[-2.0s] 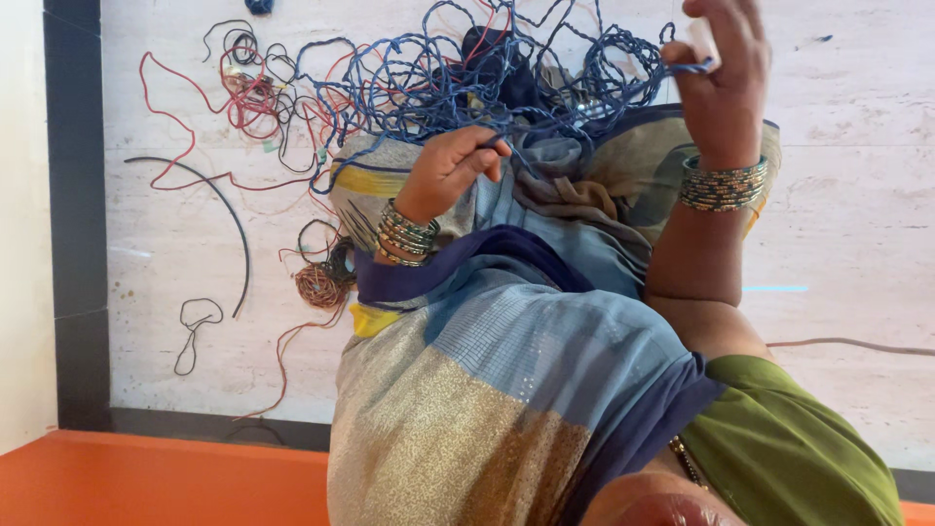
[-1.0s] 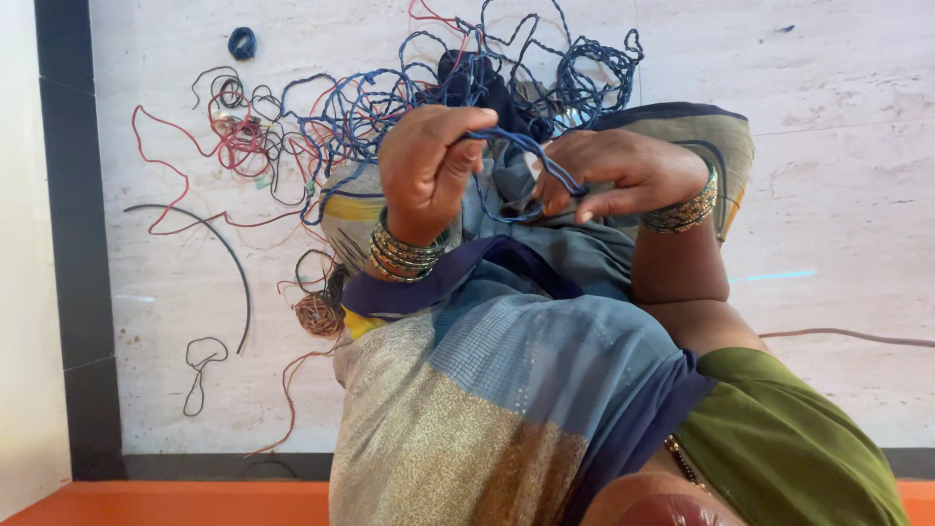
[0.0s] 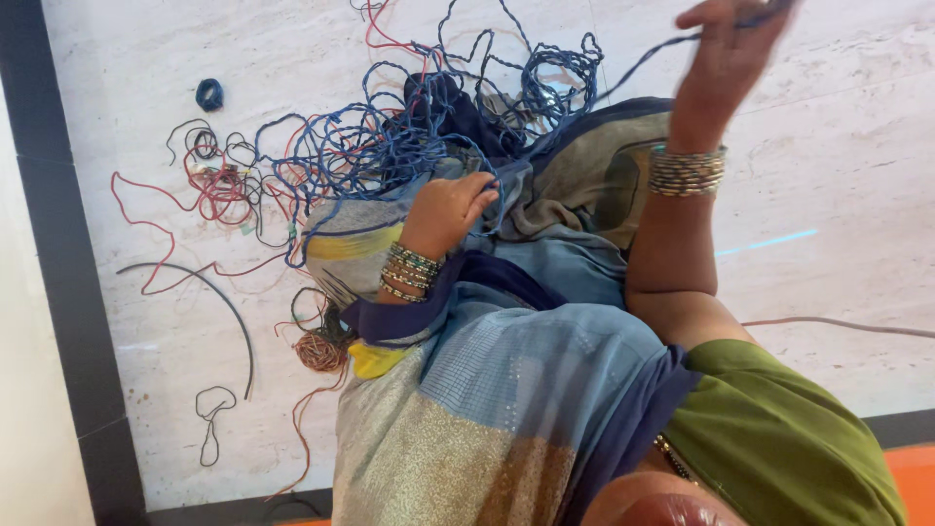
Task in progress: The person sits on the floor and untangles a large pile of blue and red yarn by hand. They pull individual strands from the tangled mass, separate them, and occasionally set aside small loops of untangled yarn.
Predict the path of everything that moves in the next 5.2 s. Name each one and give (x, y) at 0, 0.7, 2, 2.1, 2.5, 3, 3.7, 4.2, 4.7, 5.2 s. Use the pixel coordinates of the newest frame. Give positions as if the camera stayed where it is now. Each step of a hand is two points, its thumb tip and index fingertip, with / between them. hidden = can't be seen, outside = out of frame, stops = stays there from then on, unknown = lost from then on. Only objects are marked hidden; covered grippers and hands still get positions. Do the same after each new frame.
tangled blue twisted cord with white plug: (438, 131) (450, 127) (429, 132) (427, 132) (433, 127) (444, 124) (462, 128) (473, 113) (448, 119) (532, 94)
left hand: (496, 197)/(492, 184) (388, 106)/(388, 105) (532, 195)/(534, 182) (528, 198)/(531, 185) (457, 144)/(460, 127) (499, 147)/(497, 133) (356, 139)/(336, 129) (429, 171)/(419, 156) (284, 179)/(273, 164) (491, 150)/(473, 93)
right hand: (716, 4)/outside (504, 220)/(502, 217) (915, 40)/(883, 2) (859, 30)/outside (507, 123)/(501, 124) (582, 124)/(559, 163) (590, 193)/(585, 223) (762, 86)/(698, 131) (871, 28)/(834, 35) (749, 164)/(687, 111)

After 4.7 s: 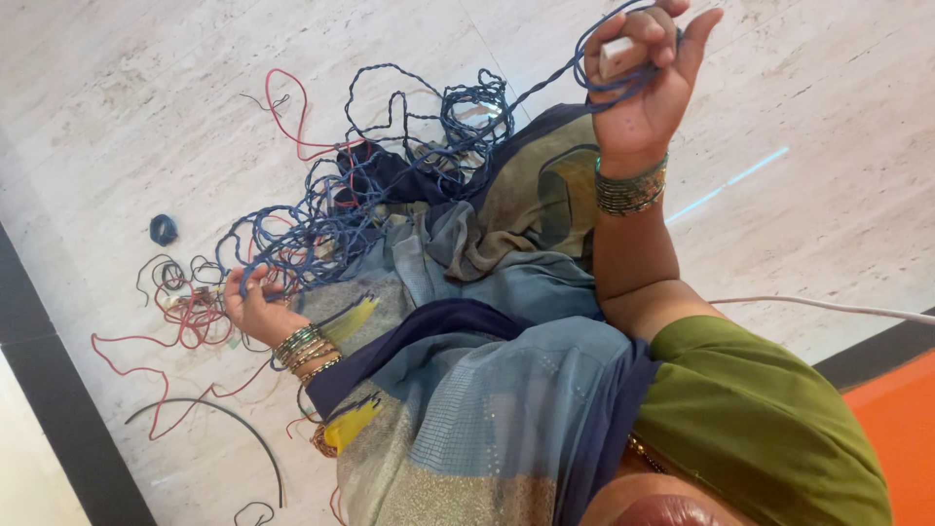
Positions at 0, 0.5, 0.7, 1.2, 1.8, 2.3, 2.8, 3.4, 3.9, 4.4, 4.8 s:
tangled blue twisted cord with white plug: (373, 190) (397, 181) (397, 184) (375, 189) (379, 193) (382, 190) (304, 204) (357, 185) (357, 179) (352, 160) (336, 162)
left hand: (252, 279)/(238, 268) (419, 208)/(388, 161) (456, 204)/(451, 182) (400, 251)/(391, 236) (397, 219)/(389, 211) (299, 227)/(291, 220) (106, 292)/(126, 272) (357, 208)/(350, 210) (363, 189)/(359, 184) (261, 193)/(210, 207) (221, 187)/(236, 153)
right hand: (721, 5)/(685, 25) (615, 185)/(539, 157) (671, 194)/(617, 136) (421, 153)/(429, 136) (470, 240)/(481, 255) (544, 223)/(538, 253) (413, 249)/(418, 229) (518, 70)/(500, 108) (514, 79)/(491, 129) (490, 88)/(476, 131) (428, 120)/(414, 124)

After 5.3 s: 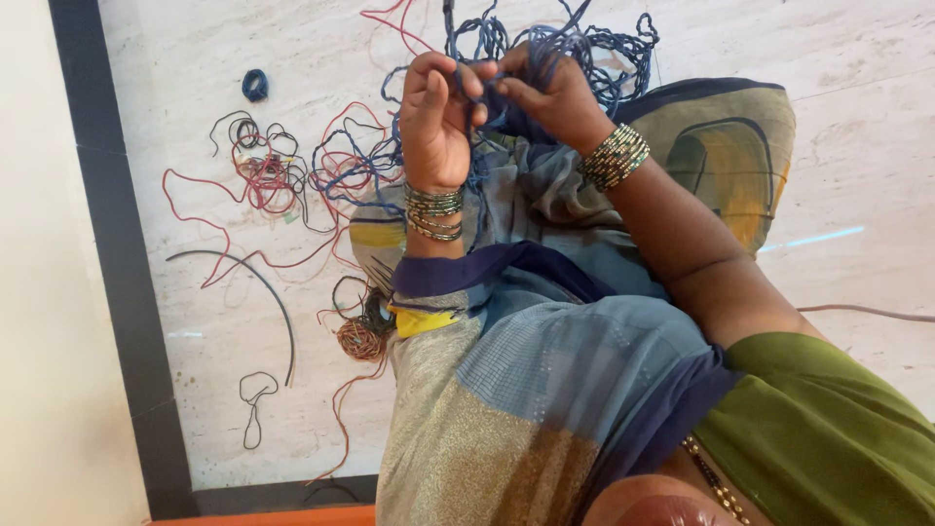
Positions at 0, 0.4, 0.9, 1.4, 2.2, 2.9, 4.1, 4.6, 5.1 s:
tangled blue twisted cord with white plug: (489, 85) (482, 75) (479, 77) (477, 88) (469, 74) (489, 90) (480, 99) stops
left hand: (430, 78)/(447, 64) (483, 111)/(456, 79) (420, 70)/(416, 62) (437, 87)/(442, 59) (466, 105)/(448, 58) (411, 104)/(400, 79) (399, 112)/(402, 109) (431, 114)/(432, 106) (423, 110)/(396, 89)
right hand: (501, 87)/(498, 71) (539, 47)/(538, 46) (534, 54)/(540, 52) (526, 102)/(515, 79) (552, 79)/(531, 53) (520, 86)/(520, 84) (528, 112)/(527, 108) (572, 62)/(570, 68) (574, 58)/(567, 38)

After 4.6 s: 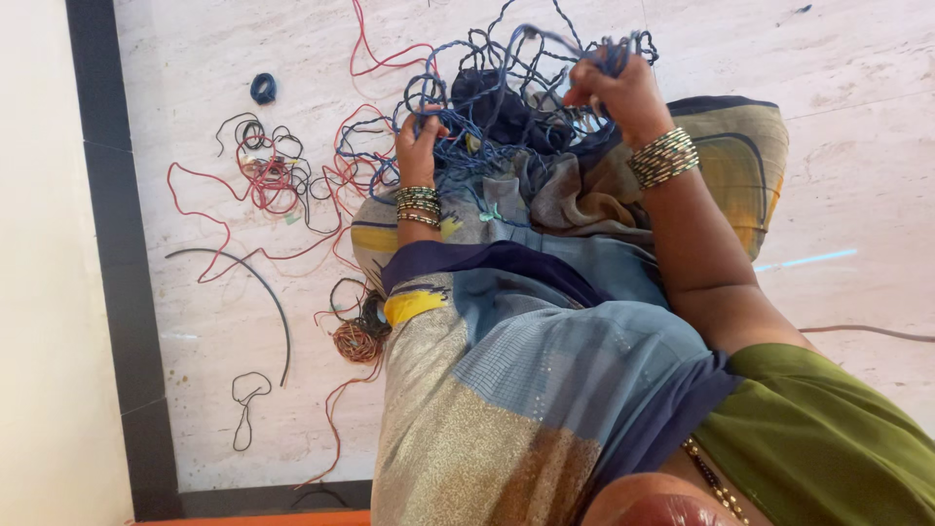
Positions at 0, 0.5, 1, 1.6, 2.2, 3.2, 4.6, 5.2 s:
tangled blue twisted cord with white plug: (489, 105) (489, 100) (491, 101) (480, 120) (483, 105) (481, 110) (475, 85) (485, 90)
left hand: (436, 115)/(437, 107) (428, 111)/(402, 88) (432, 115)/(403, 88) (421, 117)/(433, 110) (409, 122)/(397, 113) (407, 117)/(388, 112) (316, 18)/outside (418, 64)/(402, 53)
right hand: (580, 70)/(577, 76) (582, 67)/(575, 47) (635, 40)/(630, 20) (518, 174)/(495, 142) (553, 92)/(550, 45) (511, 157)/(497, 133) (599, 71)/(590, 52) (597, 77)/(594, 88)

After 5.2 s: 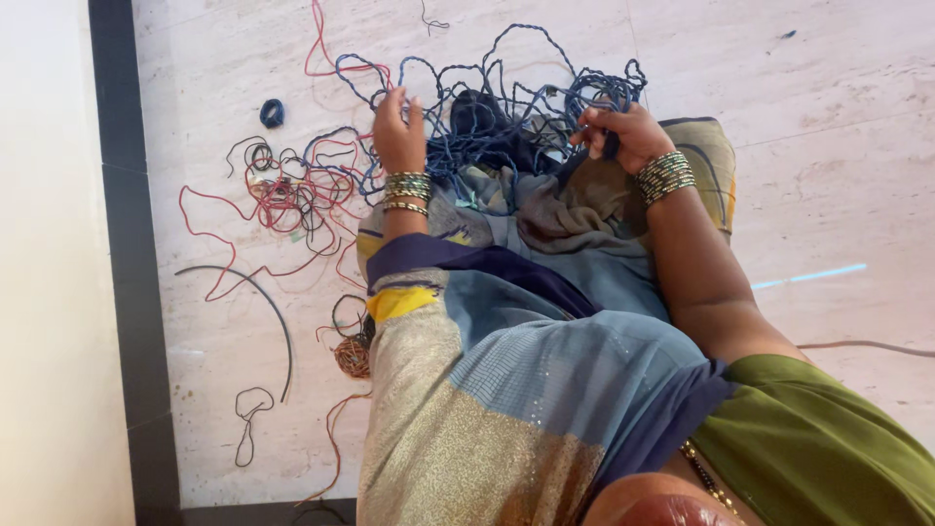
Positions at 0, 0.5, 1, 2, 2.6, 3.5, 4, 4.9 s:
tangled blue twisted cord with white plug: (482, 120) (488, 114) (482, 116) (490, 118) (490, 120) (512, 119) (502, 115) (487, 129)
left hand: (419, 95)/(403, 85) (492, 144)/(514, 128) (453, 121)/(465, 113) (471, 133)/(468, 124) (346, 135)/(351, 128) (536, 136)/(537, 116) (465, 134)/(448, 134) (516, 157)/(494, 161)
right hand: (588, 109)/(586, 120) (652, 98)/(635, 131) (630, 99)/(590, 124) (637, 144)/(609, 178) (738, 62)/(698, 107) (854, 90)/(800, 127) (762, 37)/(730, 17) (534, 147)/(525, 193)

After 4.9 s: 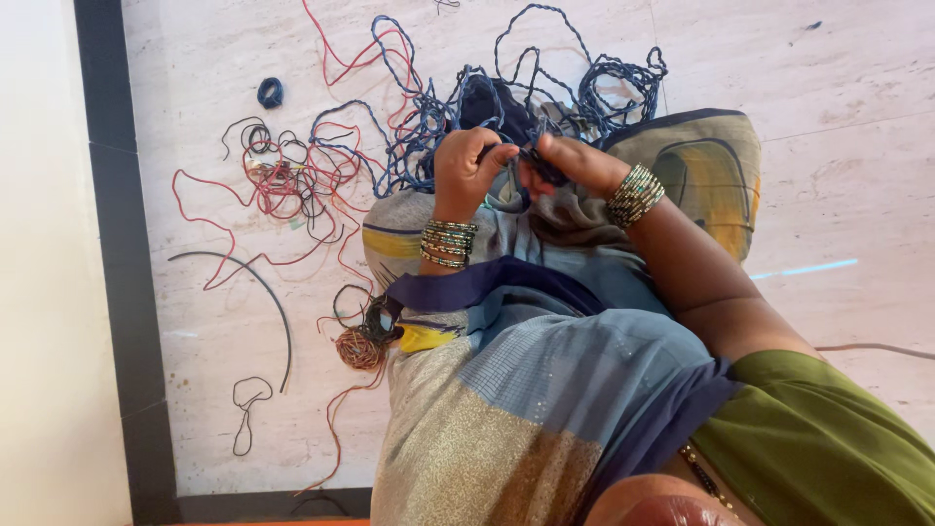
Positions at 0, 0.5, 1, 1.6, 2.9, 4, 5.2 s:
tangled blue twisted cord with white plug: (489, 117) (491, 121) (485, 125) (453, 130) (484, 122) (493, 113) (458, 129)
left hand: (519, 146)/(497, 150) (512, 137)/(496, 105) (368, 102)/(362, 101) (276, 130)/(289, 114) (393, 127)/(362, 144) (463, 129)/(443, 101) (281, 133)/(286, 116)
right hand: (538, 135)/(529, 183) (565, 189)/(569, 207) (568, 225)/(576, 228) (516, 227)/(525, 221) (748, 25)/(715, 51) (733, 64)/(674, 106) (546, 186)/(545, 185)

